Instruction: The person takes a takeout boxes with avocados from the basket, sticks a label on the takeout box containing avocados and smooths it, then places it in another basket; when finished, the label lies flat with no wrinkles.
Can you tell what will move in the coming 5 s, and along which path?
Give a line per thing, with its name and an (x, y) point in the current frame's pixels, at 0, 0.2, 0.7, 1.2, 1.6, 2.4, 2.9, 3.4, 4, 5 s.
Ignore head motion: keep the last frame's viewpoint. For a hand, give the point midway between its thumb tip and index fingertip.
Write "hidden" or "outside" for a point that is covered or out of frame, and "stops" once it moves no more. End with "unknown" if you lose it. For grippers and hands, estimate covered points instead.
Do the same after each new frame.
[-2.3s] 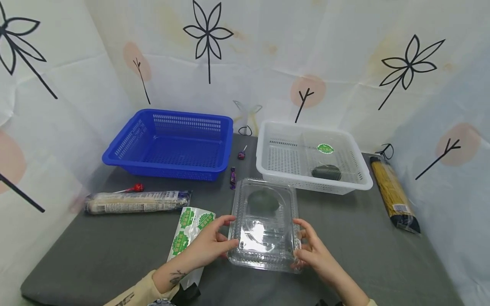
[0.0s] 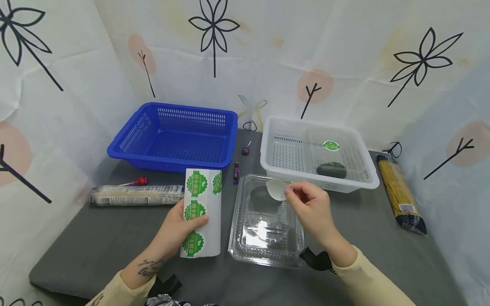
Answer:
clear plastic takeout box with avocado: (267, 221) (267, 221) (267, 221) (267, 221) (267, 221) (267, 221) (267, 221) (269, 222) (269, 223) (291, 186)
white sheet of green stickers: (202, 212) (201, 229) (199, 241) (201, 238) stops
round green label: (277, 190) (284, 186) (279, 193) (267, 198) (269, 206) (267, 209) (268, 208) (269, 208) (268, 209) (292, 165)
left hand: (204, 209) (203, 224) (203, 213) (257, 213) (263, 221) (260, 225) (241, 210) (237, 215) (241, 219) (254, 167)
right hand: (281, 193) (288, 190) (285, 195) (275, 206) (272, 217) (271, 223) (343, 178) (371, 176) (365, 175) (365, 175)

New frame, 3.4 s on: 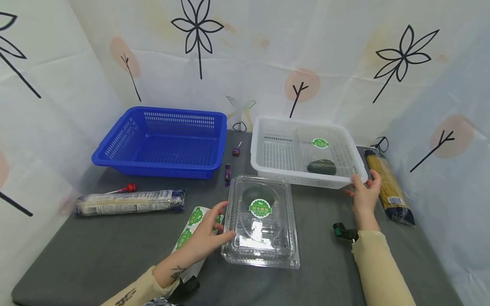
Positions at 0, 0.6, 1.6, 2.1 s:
clear plastic takeout box with avocado: (261, 222) (261, 223) (280, 185) (284, 135)
round green label: (260, 208) (260, 210) (281, 164) (283, 121)
left hand: (229, 217) (233, 221) (243, 168) (256, 126)

